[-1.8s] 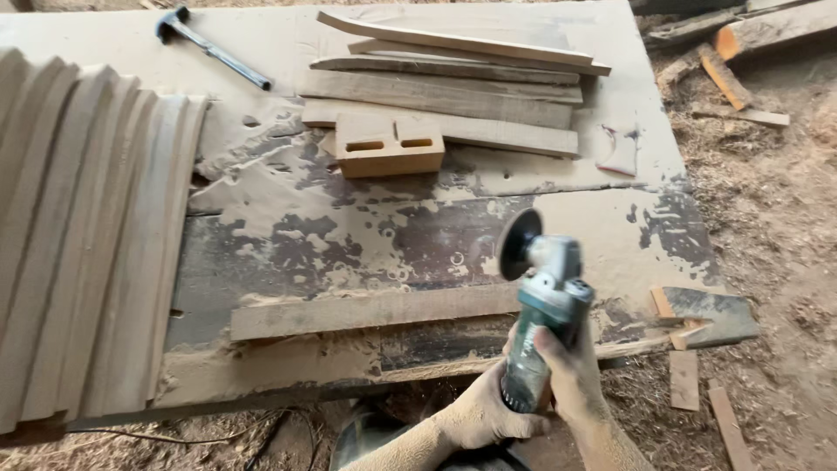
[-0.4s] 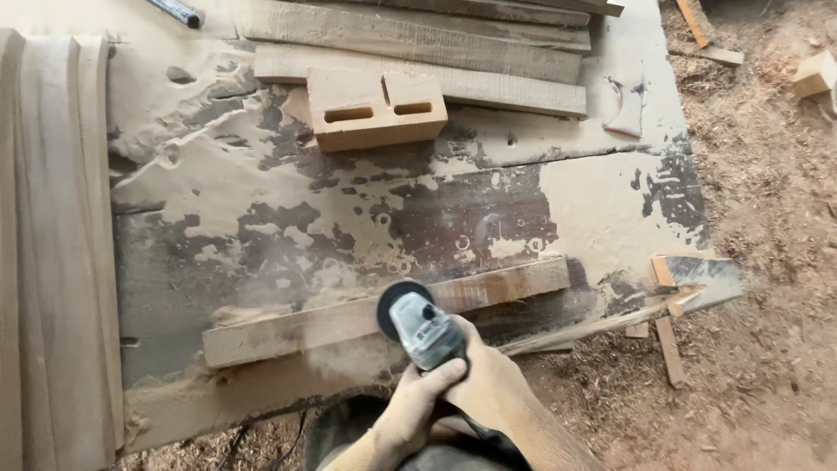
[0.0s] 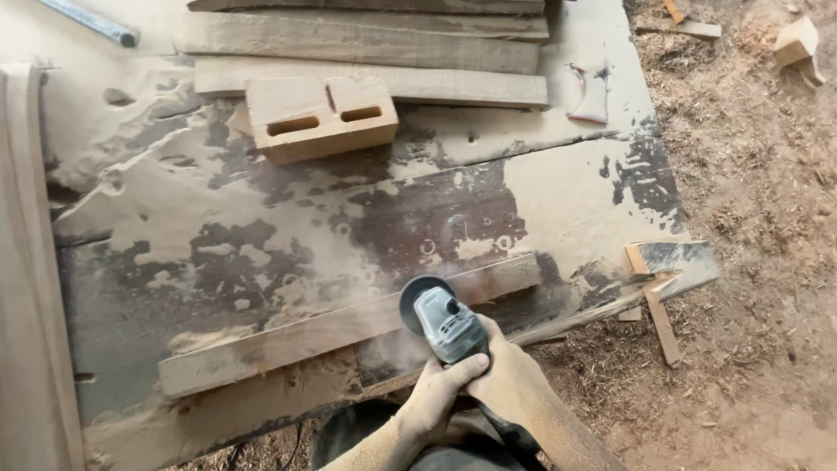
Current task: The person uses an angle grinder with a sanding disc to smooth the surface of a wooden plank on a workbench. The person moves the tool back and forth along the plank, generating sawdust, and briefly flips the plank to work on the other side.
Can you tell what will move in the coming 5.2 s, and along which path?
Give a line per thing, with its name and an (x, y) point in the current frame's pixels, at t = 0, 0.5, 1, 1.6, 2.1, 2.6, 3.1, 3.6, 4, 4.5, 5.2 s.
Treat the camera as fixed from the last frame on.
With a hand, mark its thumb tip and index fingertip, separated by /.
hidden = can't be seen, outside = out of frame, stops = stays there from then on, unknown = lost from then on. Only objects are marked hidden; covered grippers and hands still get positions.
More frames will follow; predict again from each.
angle grinder with sanding disc: (454, 332) (538, 307) (431, 339) (431, 326) (471, 329) (530, 322) (553, 333) (551, 316) (537, 322) (517, 335) (406, 365)
left hand: (480, 358)/(481, 339) (562, 339)/(554, 335) (460, 360)/(464, 346) (456, 352)/(458, 339) (499, 352)/(496, 338) (559, 343)/(550, 336) (573, 365)/(563, 362) (565, 343)/(557, 344) (553, 350)/(547, 349) (537, 363)/(527, 360) (430, 391)/(434, 380)
right hand: (465, 377)/(473, 309) (542, 352)/(550, 305) (444, 379)/(452, 316) (445, 370)/(454, 305) (482, 374)/(489, 311) (540, 358)/(545, 312) (552, 374)/(573, 320) (555, 344)/(571, 310) (545, 357)/(557, 319) (521, 378)/(539, 329) (410, 413)/(427, 349)

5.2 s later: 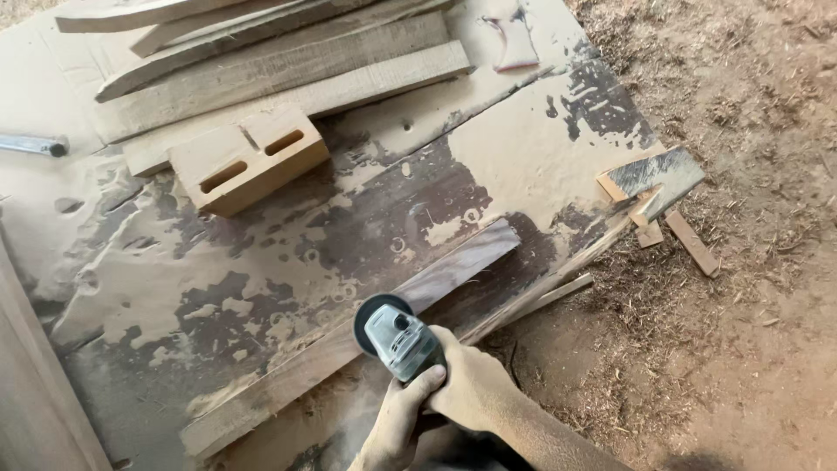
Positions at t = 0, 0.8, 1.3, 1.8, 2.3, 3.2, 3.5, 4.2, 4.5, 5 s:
angle grinder with sanding disc: (409, 351) (354, 384) (412, 336) (465, 299) (520, 264) (527, 290) (543, 271) (442, 328) (402, 363) (373, 390)
left hand: (437, 368)/(445, 355) (385, 401)/(388, 376) (440, 355)/(447, 338) (494, 318)/(495, 306) (547, 280)/(547, 278) (559, 305)/(555, 298) (575, 290)/(567, 286) (472, 351)/(473, 339) (429, 382)/(433, 370) (400, 410)/(410, 390)
right hand: (421, 394)/(425, 330) (377, 425)/(373, 360) (430, 374)/(426, 311) (481, 339)/(479, 277) (535, 299)/(534, 249) (546, 331)/(549, 276) (555, 307)/(559, 264) (459, 368)/(456, 310) (414, 409)/(418, 342) (385, 439)/(389, 364)

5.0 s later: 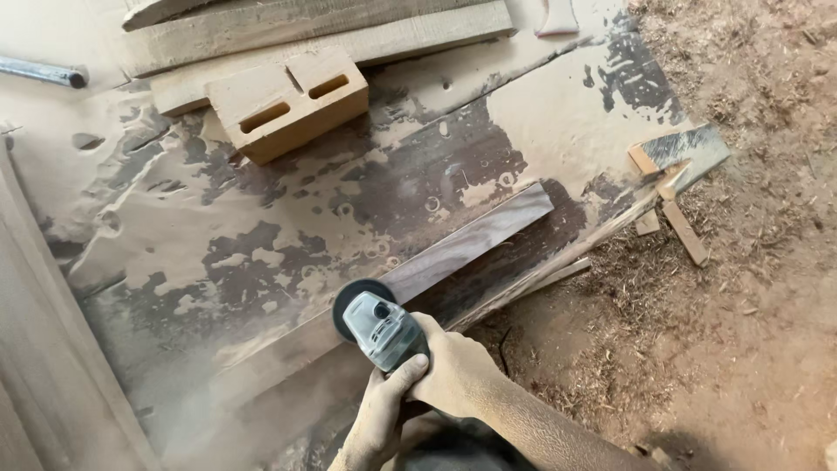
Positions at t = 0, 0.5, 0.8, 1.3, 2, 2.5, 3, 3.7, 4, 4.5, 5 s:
angle grinder with sanding disc: (391, 340) (331, 370) (372, 351) (413, 319) (478, 275) (513, 253) (559, 232) (539, 240) (560, 236) (534, 226) (401, 283)
left hand: (418, 360)/(422, 345) (364, 384)/(362, 362) (402, 369)/(408, 345) (439, 336)/(441, 323) (508, 292)/(505, 282) (545, 270)/(536, 268) (591, 249)/(580, 253) (567, 255)/(563, 254) (580, 262)/(570, 260) (568, 243)/(560, 248) (427, 313)/(426, 284)
right hand: (408, 383)/(409, 315) (357, 408)/(362, 346) (395, 387)/(392, 330) (430, 356)/(426, 291) (500, 312)/(491, 256) (537, 290)/(529, 239) (576, 266)/(572, 227) (554, 274)/(552, 230) (570, 265)/(572, 232) (545, 255)/(549, 219) (417, 318)/(406, 275)

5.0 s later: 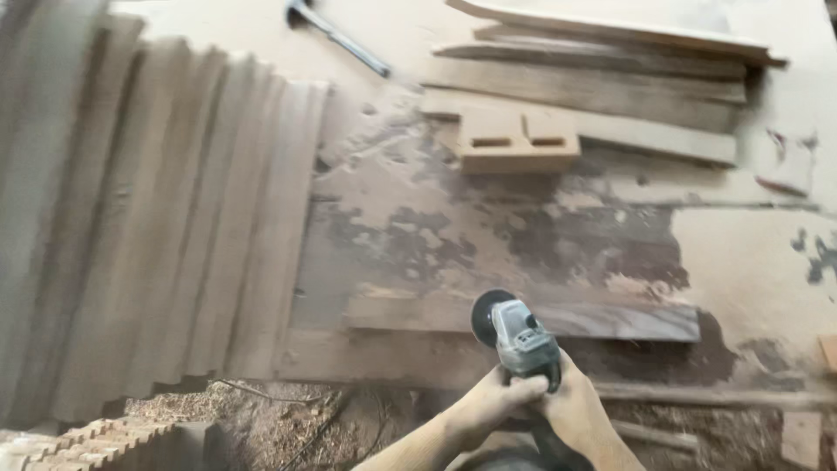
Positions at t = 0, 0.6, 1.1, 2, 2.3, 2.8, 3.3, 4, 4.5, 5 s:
angle grinder with sanding disc: (527, 351) (571, 353) (396, 346) (368, 353) (395, 359) (448, 363) (494, 367) (513, 364) (358, 344) (341, 337)
long narrow wooden plank: (519, 318) (510, 322) (498, 323) stops
left hand: (542, 384)/(549, 363) (347, 342)/(347, 317) (399, 385)/(429, 384) (386, 368)/(414, 360) (415, 376)/(438, 362) (469, 387)/(484, 366) (521, 396)/(538, 378) (521, 410)/(530, 386) (378, 359)/(410, 359) (359, 349)/(395, 352)
right hand: (526, 389)/(533, 348) (546, 391)/(564, 352) (389, 383)/(412, 310) (372, 402)/(369, 313) (401, 406)/(400, 323) (453, 412)/(455, 326) (496, 413)/(506, 334) (511, 407)/(536, 345) (357, 391)/(364, 309) (345, 380)/(352, 308)

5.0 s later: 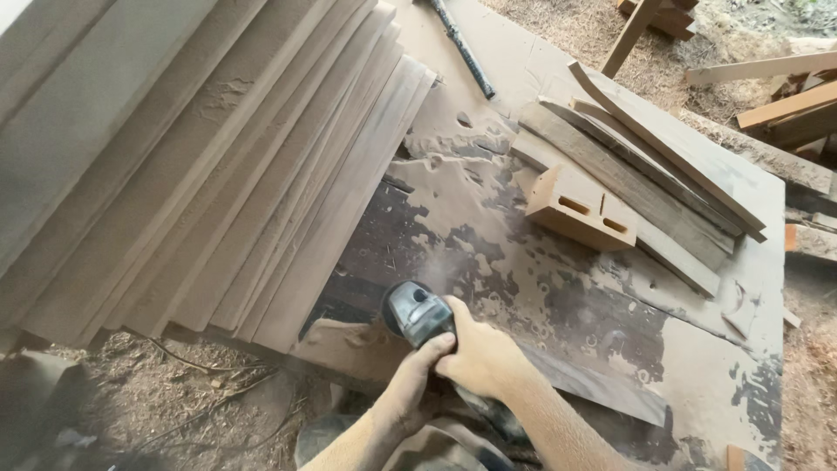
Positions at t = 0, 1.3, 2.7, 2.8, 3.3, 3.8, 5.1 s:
angle grinder with sanding disc: (428, 322) (495, 352) (602, 404) (589, 399) (509, 358) (507, 365) (586, 410)
left hand: (445, 339)/(466, 352) (516, 373)/(510, 374) (622, 435)/(607, 435) (614, 431)/(602, 430) (533, 388)/(522, 381) (529, 392)/(518, 390) (618, 439)/(604, 438)
right hand: (444, 366)/(450, 299) (509, 389)/(518, 326) (591, 435)/(606, 406) (581, 435)/(595, 402) (509, 395)/(525, 347) (511, 401)/(525, 348) (584, 456)/(592, 411)

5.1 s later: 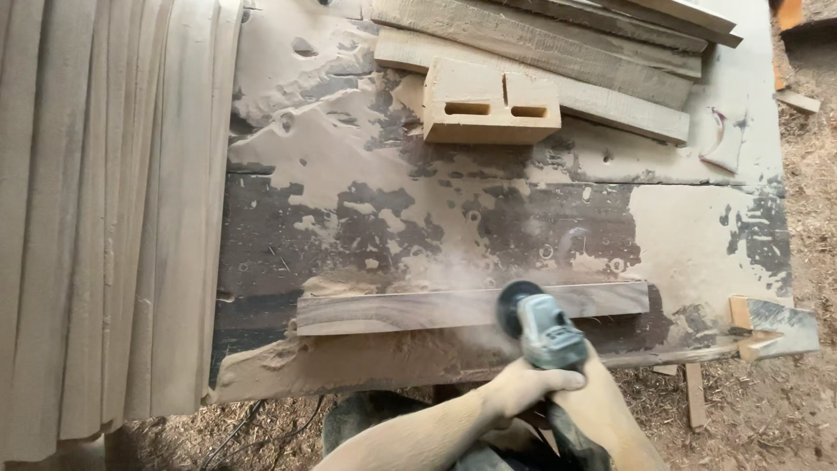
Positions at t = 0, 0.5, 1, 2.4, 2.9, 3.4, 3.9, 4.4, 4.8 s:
angle grinder with sanding disc: (553, 341) (482, 322) (447, 335) (529, 320) (373, 313) (298, 323) (388, 334) (470, 339) (560, 343)
left hand: (583, 380)/(577, 367) (506, 355)/(506, 342) (475, 360)/(477, 351) (548, 356)/(546, 340) (394, 342)/(408, 323) (326, 342)/(363, 329) (416, 358)/(425, 344) (501, 369)/(499, 355) (591, 380)/(583, 374)
right hand: (559, 390)/(565, 334) (491, 369)/(496, 315) (455, 383)/(463, 313) (532, 365)/(537, 320) (386, 366)/(396, 293) (310, 375)/(315, 282) (401, 387)/(406, 300) (483, 385)/(489, 316) (570, 391)/(574, 338)

